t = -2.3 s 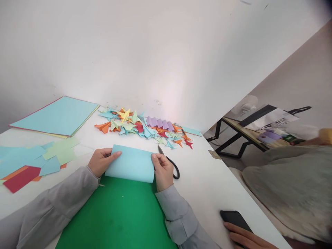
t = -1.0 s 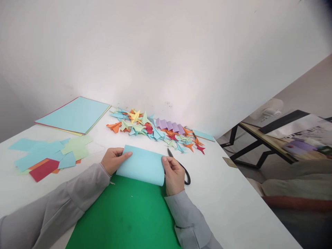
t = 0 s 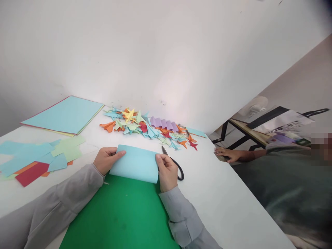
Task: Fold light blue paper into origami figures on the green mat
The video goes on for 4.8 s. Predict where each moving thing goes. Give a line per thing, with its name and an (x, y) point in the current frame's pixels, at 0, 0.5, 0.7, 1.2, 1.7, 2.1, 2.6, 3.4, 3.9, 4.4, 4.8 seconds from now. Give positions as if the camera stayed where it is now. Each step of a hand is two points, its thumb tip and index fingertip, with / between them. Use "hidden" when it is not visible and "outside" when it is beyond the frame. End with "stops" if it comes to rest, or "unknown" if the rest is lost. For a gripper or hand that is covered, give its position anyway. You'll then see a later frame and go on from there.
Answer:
light blue folded paper sheet: (136, 164) (135, 164) (135, 165) (135, 175) (135, 174) (135, 173) (135, 172) (137, 169) stops
left hand: (128, 152)/(122, 159) (127, 152)/(119, 160) (127, 153)/(118, 160) (130, 160)/(128, 162) (131, 159)/(128, 161) (131, 159)/(129, 160) (130, 155)/(126, 156) (139, 181)/(139, 169) (138, 186)/(137, 166) (139, 186)/(137, 168) (139, 190)/(140, 169)
right hand: (157, 154)/(154, 159) (157, 154)/(155, 159) (155, 155)/(155, 157) (143, 168)/(145, 166) (144, 167)/(146, 166) (143, 166)/(146, 165) (143, 164)/(146, 163) (139, 162)/(142, 159) stops

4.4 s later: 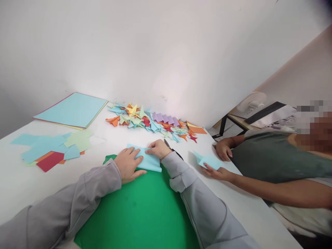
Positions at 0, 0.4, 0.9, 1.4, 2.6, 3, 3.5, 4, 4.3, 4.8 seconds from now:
left hand: (146, 173)/(143, 158) (146, 175)/(145, 158) (146, 176)/(146, 158) (145, 173)/(146, 159) (144, 179)/(146, 158) (144, 184)/(145, 158) (145, 180)/(146, 158) (142, 168)/(145, 158) (141, 166)/(146, 158) (136, 151)/(132, 138)
right hand: (146, 153)/(147, 152) (145, 153)/(147, 151) (160, 150)/(157, 147) (146, 167)/(149, 158) (141, 173)/(144, 163) (142, 183)/(141, 164) (150, 166)/(149, 161) (153, 151)/(156, 146) (144, 151)/(146, 146) (146, 155)/(150, 155)

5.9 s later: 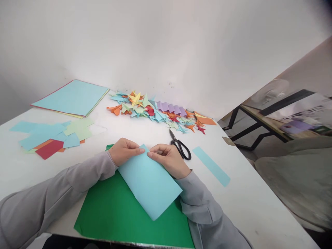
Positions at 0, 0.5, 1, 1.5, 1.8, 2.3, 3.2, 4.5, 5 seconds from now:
light blue folded paper sheet: (148, 181) (150, 182) (149, 183) (150, 181) (145, 157) (145, 143) (145, 146) (143, 170) (143, 171)
left hand: (147, 151)/(137, 159) (147, 153)/(140, 160) (147, 154)/(142, 160) (147, 153)/(141, 159) (140, 137)/(139, 140) (132, 128)/(132, 129) (135, 129)/(135, 129) (141, 144)/(138, 148) (141, 142)/(138, 148)
right hand: (147, 154)/(149, 156) (147, 153)/(147, 153) (147, 155)/(147, 154) (147, 154)/(148, 154) (155, 151)/(154, 149) (164, 137)/(162, 140) (164, 137)/(165, 141) (150, 154)/(153, 156) (150, 155)/(153, 157)

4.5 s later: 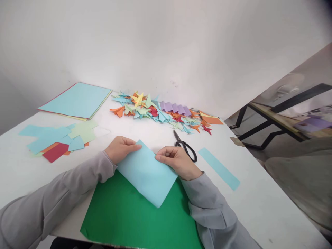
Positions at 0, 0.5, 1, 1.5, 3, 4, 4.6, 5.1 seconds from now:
light blue folded paper sheet: (147, 173) (148, 174) (147, 179) (152, 157) (148, 154) stops
left hand: (144, 147)/(142, 151) (145, 145)/(141, 151) (147, 149)/(138, 157) (136, 136)/(135, 135) (151, 157)/(140, 136) (142, 155)/(138, 140) (143, 169)/(139, 141) (148, 169)/(144, 144)
right hand: (154, 157)/(157, 159) (154, 158)/(157, 160) (152, 163)/(156, 166) (158, 148)/(163, 154) (157, 148)/(157, 154) (158, 148)/(160, 154) (157, 148)/(161, 153) (155, 148)/(160, 155)

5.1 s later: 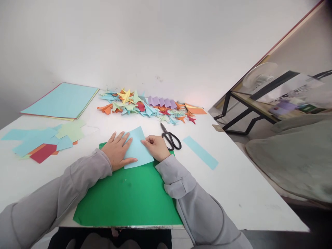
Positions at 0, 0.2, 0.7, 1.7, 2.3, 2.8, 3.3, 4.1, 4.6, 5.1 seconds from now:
right hand: (142, 141)/(147, 146) (143, 144)/(148, 145) (150, 159)/(148, 149) (153, 156)/(154, 151) (154, 159)/(158, 156) (153, 159)/(157, 156) (153, 159)/(157, 156) (150, 163)/(158, 156) (153, 162)/(145, 151) (147, 151)/(138, 147)

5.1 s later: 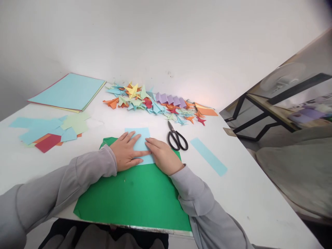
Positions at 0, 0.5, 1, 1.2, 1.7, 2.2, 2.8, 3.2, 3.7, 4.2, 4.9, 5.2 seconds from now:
left hand: (142, 161)/(149, 151) (143, 162)/(145, 146) (142, 162)/(131, 135) (137, 152)/(129, 133) (131, 154)/(129, 134) (130, 166)/(130, 135) (129, 163)/(129, 136) (126, 157)/(128, 136) (131, 146)/(127, 133) (135, 149)/(130, 138) (138, 146)/(127, 131) (136, 149)/(128, 135)
right hand: (152, 150)/(143, 144) (151, 150)/(142, 145) (151, 150)/(143, 145) (151, 150)/(143, 145) (152, 151)/(143, 145) (137, 149)/(136, 145) (122, 154)/(127, 151) (122, 167)/(127, 160) (122, 176)/(125, 166) (121, 177)/(125, 168) (121, 178)/(125, 165) (121, 178)/(125, 168)

